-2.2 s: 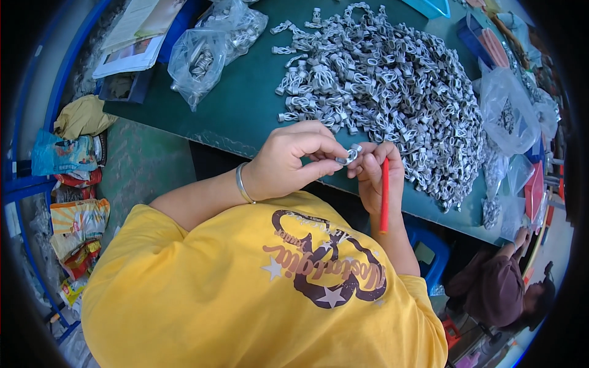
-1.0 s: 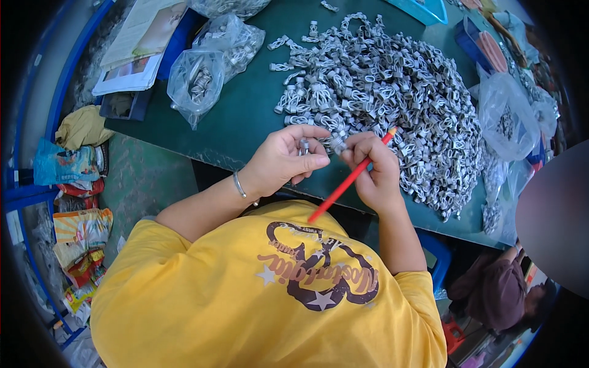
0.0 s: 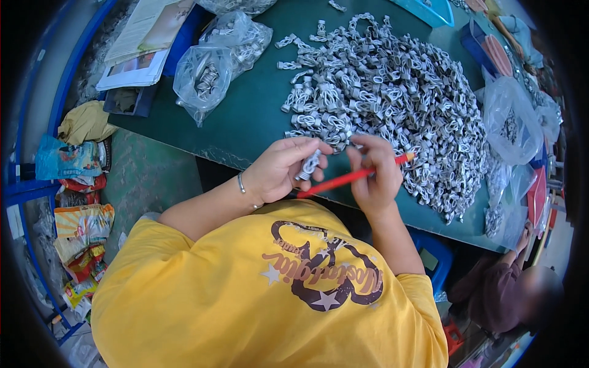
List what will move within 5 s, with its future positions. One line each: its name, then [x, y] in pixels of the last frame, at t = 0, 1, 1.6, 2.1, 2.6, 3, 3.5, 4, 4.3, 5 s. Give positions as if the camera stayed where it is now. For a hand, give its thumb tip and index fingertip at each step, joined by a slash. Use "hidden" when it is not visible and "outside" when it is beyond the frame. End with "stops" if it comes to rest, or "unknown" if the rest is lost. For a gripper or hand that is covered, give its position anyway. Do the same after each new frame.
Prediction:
red pen: [354, 176] [362, 182] [355, 176] [343, 171] [354, 191] [364, 193] [361, 176] [359, 178] [364, 187] [360, 184]
silver openwork metal piece: [308, 166] [311, 143] hidden hidden hidden hidden hidden hidden hidden hidden
silver openwork metal piece: hidden [344, 147] [254, 193] hidden hidden hidden hidden hidden hidden hidden
silver openwork metal piece: hidden hidden hidden [334, 149] [334, 160] [345, 161] [321, 159] [300, 158] [307, 161] hidden
silver openwork metal piece: hidden hidden hidden hidden hidden hidden hidden [339, 162] [338, 162] [302, 155]
left hand: [317, 144]/[327, 147] [327, 149]/[332, 138] [262, 176]/[276, 181] [285, 165]/[293, 161] [304, 169]/[310, 159] [328, 168]/[332, 151] [311, 144]/[319, 151] [324, 176]/[322, 158] [324, 173]/[324, 158] [296, 145]/[305, 136]
right hand: [349, 151]/[364, 157] [350, 161]/[379, 164] [351, 155]/[367, 163] [340, 155]/[352, 158] [338, 171]/[365, 169] [352, 171]/[379, 170] [351, 153]/[369, 160] [348, 154]/[367, 157] [355, 156]/[372, 159] [349, 163]/[370, 166]

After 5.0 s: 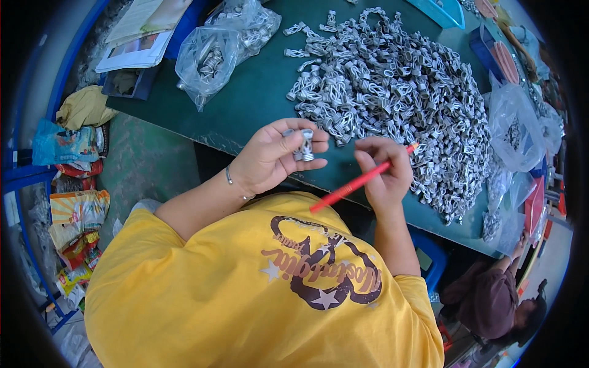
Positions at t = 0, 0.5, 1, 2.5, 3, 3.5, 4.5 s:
red pen: [364, 178] [367, 183] [362, 182] hidden [351, 191] [335, 160] [367, 194]
left hand: [301, 135]/[311, 126] [319, 148]/[319, 136] [329, 157]/[334, 144] [275, 192]/[276, 185] [316, 145]/[325, 149] [300, 127]/[294, 137] [323, 140]/[332, 139]
right hand: [354, 156]/[375, 161] [358, 145]/[374, 153] [351, 162]/[377, 160] [355, 163]/[372, 162] [335, 170]/[365, 176] [328, 146]/[336, 147] [350, 157]/[364, 158]

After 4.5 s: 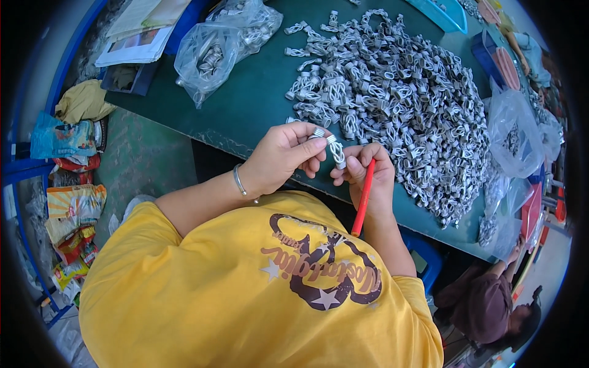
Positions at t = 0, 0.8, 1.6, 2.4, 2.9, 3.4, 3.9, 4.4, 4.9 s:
red pen: [364, 196] [356, 157] [353, 183] [376, 132] [377, 150] [374, 180] [357, 186] [349, 181] [357, 148]
silver openwork metal piece: [337, 152] [298, 131] [307, 138] hidden hidden hidden hidden hidden hidden
silver openwork metal piece: hidden hidden [339, 150] [241, 181] hidden hidden hidden hidden hidden
silver openwork metal piece: hidden hidden hidden hidden hidden [343, 138] [340, 151] [301, 155] [299, 136]
left hand: [322, 140]/[331, 139] [308, 135]/[314, 138] [324, 156]/[329, 143] [248, 187]/[256, 186] [290, 159]/[294, 151] [302, 170]/[310, 144] [327, 158]/[334, 142] [312, 133]/[325, 139] [318, 145]/[318, 133]
right hand: [349, 158]/[362, 160] [350, 139]/[367, 146] [345, 160]/[368, 163] [377, 115]/[388, 120] [378, 123]/[393, 134] [363, 138]/[381, 147] [350, 152]/[370, 155] [340, 149]/[361, 157] [358, 117]/[370, 126]

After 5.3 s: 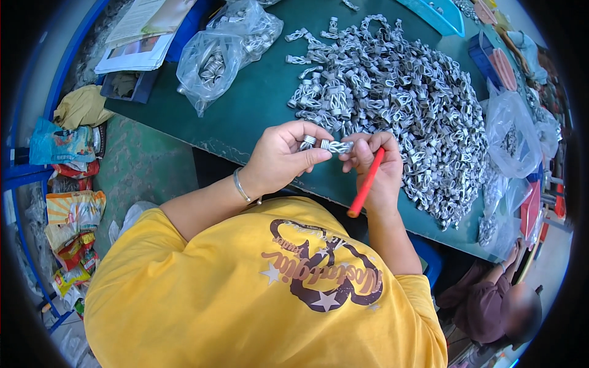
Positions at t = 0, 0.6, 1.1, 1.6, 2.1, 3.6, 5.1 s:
red pen: [366, 182] [358, 187] [365, 131] [361, 180] [353, 189] [362, 193] [358, 184]
silver openwork metal piece: [337, 146] [341, 148] [294, 162] [302, 150] [308, 161] hidden hidden
silver openwork metal piece: hidden hidden hidden [340, 143] [343, 163] hidden hidden
silver openwork metal piece: hidden hidden hidden hidden hidden [333, 158] [309, 156]
left hand: [326, 156]/[328, 141] [324, 148]/[327, 139] [314, 137]/[323, 140] [326, 158]/[327, 139] [332, 170]/[337, 155] [302, 175]/[308, 160] [310, 141]/[326, 148]
right hand: [358, 143]/[369, 148] [346, 164]/[377, 168] [371, 121]/[372, 117] [354, 139]/[358, 127] [349, 167]/[367, 161] [344, 164]/[367, 176] [349, 155]/[366, 163]

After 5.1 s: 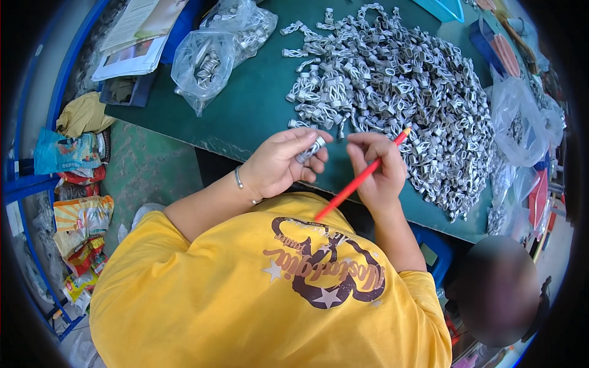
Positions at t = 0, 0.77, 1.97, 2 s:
red pen: [362, 177] [378, 186] [359, 155] [359, 156]
silver openwork metal piece: [310, 150] [296, 144] hidden hidden
silver openwork metal piece: hidden [345, 144] [305, 149] [306, 149]
left hand: [311, 135]/[327, 141] [301, 121]/[310, 119] [320, 149]/[321, 147] [321, 149]/[322, 147]
right hand: [351, 148]/[369, 155] [361, 147]/[376, 151] [358, 142]/[368, 138] [355, 141]/[366, 137]

